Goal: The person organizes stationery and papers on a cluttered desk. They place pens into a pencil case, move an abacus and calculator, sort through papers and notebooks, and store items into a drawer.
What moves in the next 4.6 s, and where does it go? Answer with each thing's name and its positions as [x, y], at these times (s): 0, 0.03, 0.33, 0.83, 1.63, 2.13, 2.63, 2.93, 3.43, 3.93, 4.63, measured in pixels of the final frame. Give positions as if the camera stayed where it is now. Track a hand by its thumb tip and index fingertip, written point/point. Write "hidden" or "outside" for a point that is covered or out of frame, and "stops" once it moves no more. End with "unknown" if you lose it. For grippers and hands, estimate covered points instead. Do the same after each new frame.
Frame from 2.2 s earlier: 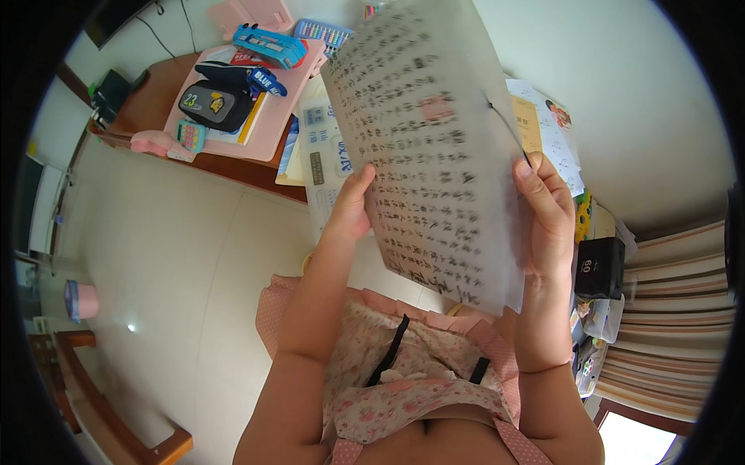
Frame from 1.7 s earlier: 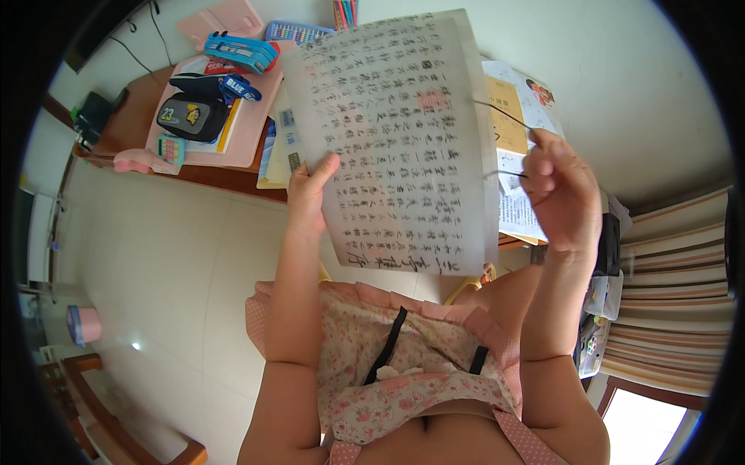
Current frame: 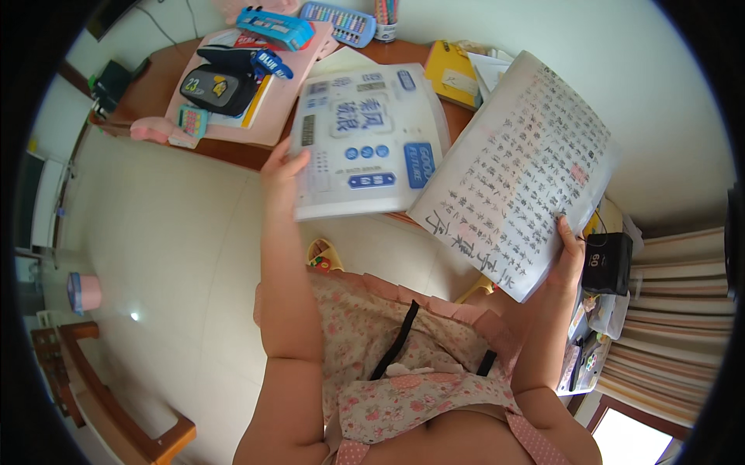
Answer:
translucent calligraphy folder: [520, 174] [523, 176] [528, 177] [553, 123] [466, 156] hidden hidden hidden hidden hidden hidden
white folder with blue lettering: [367, 139] [368, 136] [326, 107] [450, 129] [461, 145] [470, 162] [287, 112] [284, 114] [295, 129] [332, 162] [267, 220]
wooden cabinet door: hidden hidden [391, 198] [391, 198] [391, 198] [391, 198] [391, 198] [391, 198] [399, 203] [407, 230] [318, 247]
left hand: [309, 153]/[300, 135] [302, 151]/[296, 132] [255, 147]/[256, 123] [349, 155]/[351, 121] [394, 178]/[386, 133] [421, 203]/[412, 161] [253, 146]/[255, 131] [250, 147]/[256, 131] [261, 139]/[264, 125] [283, 170]/[286, 159] [238, 231]/[238, 216]
right hand: [562, 219]/[558, 206] [564, 220]/[560, 207] [568, 222]/[564, 211] [535, 184]/[529, 172] [520, 202]/[527, 171] [533, 230]/[554, 191] [447, 238]/[455, 221] [425, 222]/[435, 212] [415, 234]/[436, 217] [396, 272]/[408, 246] [347, 286]/[343, 265]

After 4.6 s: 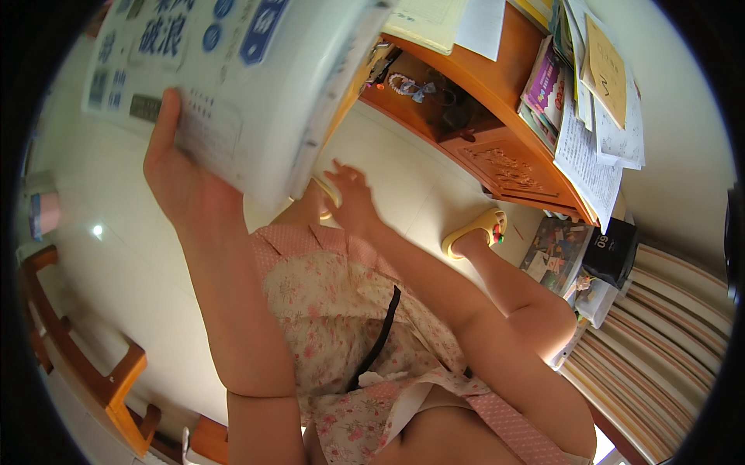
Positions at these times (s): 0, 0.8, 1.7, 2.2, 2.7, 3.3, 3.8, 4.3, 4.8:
translucent calligraphy folder: hidden hidden hidden [351, 209] [441, 158] [410, 152] [463, 128] [513, 118] [524, 108]
white folder with blue lettering: [227, 64] [278, 116] [257, 246] [404, 197] [471, 154] [456, 155] [489, 125] [514, 110] [527, 105]
wooden cabinet door: [512, 172] [506, 197] [498, 217] stops
left hand: [174, 95]/[183, 76] [183, 98]/[193, 63] [181, 227]/[165, 169] [369, 273]/[351, 262] [458, 194]/[439, 187] [422, 171]/[418, 154] [460, 157]/[461, 137] [528, 144]/[517, 120] [535, 149]/[510, 115]
right hand: [327, 203]/[325, 174] [461, 200]/[466, 200] [528, 197]/[523, 193] [463, 257]/[444, 244] [528, 196]/[513, 191] [518, 187]/[507, 188] [548, 182]/[533, 172] [555, 188]/[535, 181] [563, 162]/[555, 146]

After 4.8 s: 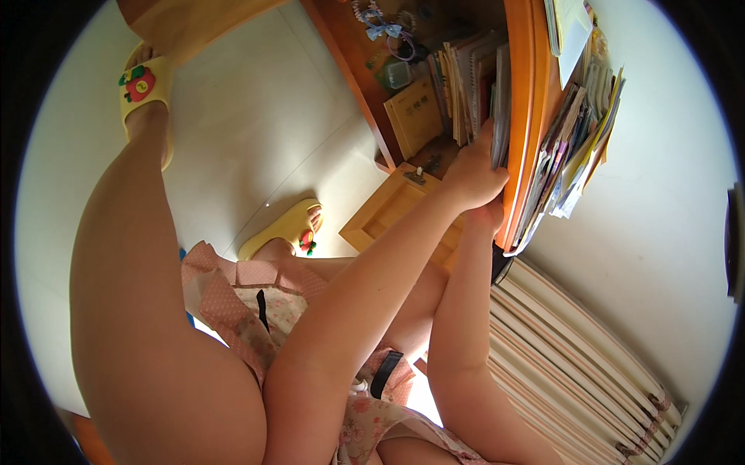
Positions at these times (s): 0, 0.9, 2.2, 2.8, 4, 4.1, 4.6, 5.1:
translucent calligraphy folder: [497, 116] [484, 97] hidden hidden hidden hidden hidden hidden
white folder with blue lettering: [503, 116] [499, 98] hidden hidden hidden hidden hidden [501, 84]
bunch of black markers: hidden hidden outside outside hidden hidden hidden [419, 31]
left hand: [500, 170]/[486, 118] [448, 181]/[440, 159] [317, 114]/[318, 113] [301, 121]/[304, 119] [252, 132]/[255, 128] [253, 132]/[257, 128] [257, 134]/[260, 130] [292, 115]/[295, 113]
right hand: [499, 181]/[499, 163] [507, 142]/[501, 127] [331, 85]/[329, 85] [366, 45]/[366, 45] outside outside [397, 3]/[408, 7] [432, 3]/[429, 9]

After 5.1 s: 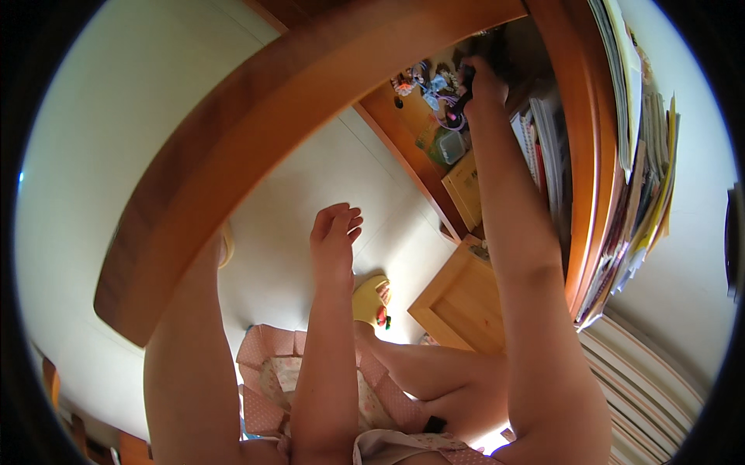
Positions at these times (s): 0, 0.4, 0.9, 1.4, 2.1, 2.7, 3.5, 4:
bunch of black markers: [463, 91] [382, 203] [346, 219] [331, 209] [328, 215] [461, 284] [566, 410] [553, 410]
black marker bag labeled 60: [557, 324] [557, 324] [557, 324] [557, 324] [557, 324] [557, 324] [557, 324] [554, 306]
left hand: [345, 211]/[349, 205] [408, 208]/[395, 174] [352, 207]/[364, 170] [344, 203]/[350, 178] [350, 201]/[349, 189] [456, 290]/[458, 246] [535, 442]/[537, 421] [533, 442]/[533, 423]
right hand: [469, 54]/[468, 62] [387, 257]/[383, 226] [386, 237]/[374, 229] [382, 208]/[384, 214] [361, 236]/[373, 188] [511, 357]/[491, 306] [584, 427]/[583, 415] [565, 318]/[568, 318]

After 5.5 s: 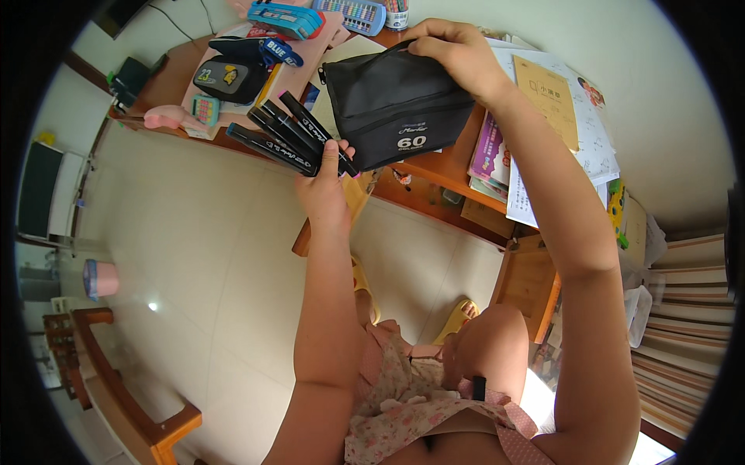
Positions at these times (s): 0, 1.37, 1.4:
black marker bag labeled 60: [398, 107] [417, 104] [417, 104]
left hand: [329, 141]/[329, 138] [339, 128]/[335, 128] [337, 129]/[334, 128]
right hand: [415, 44]/[404, 41] [336, 87]/[327, 73] [333, 89]/[325, 74]

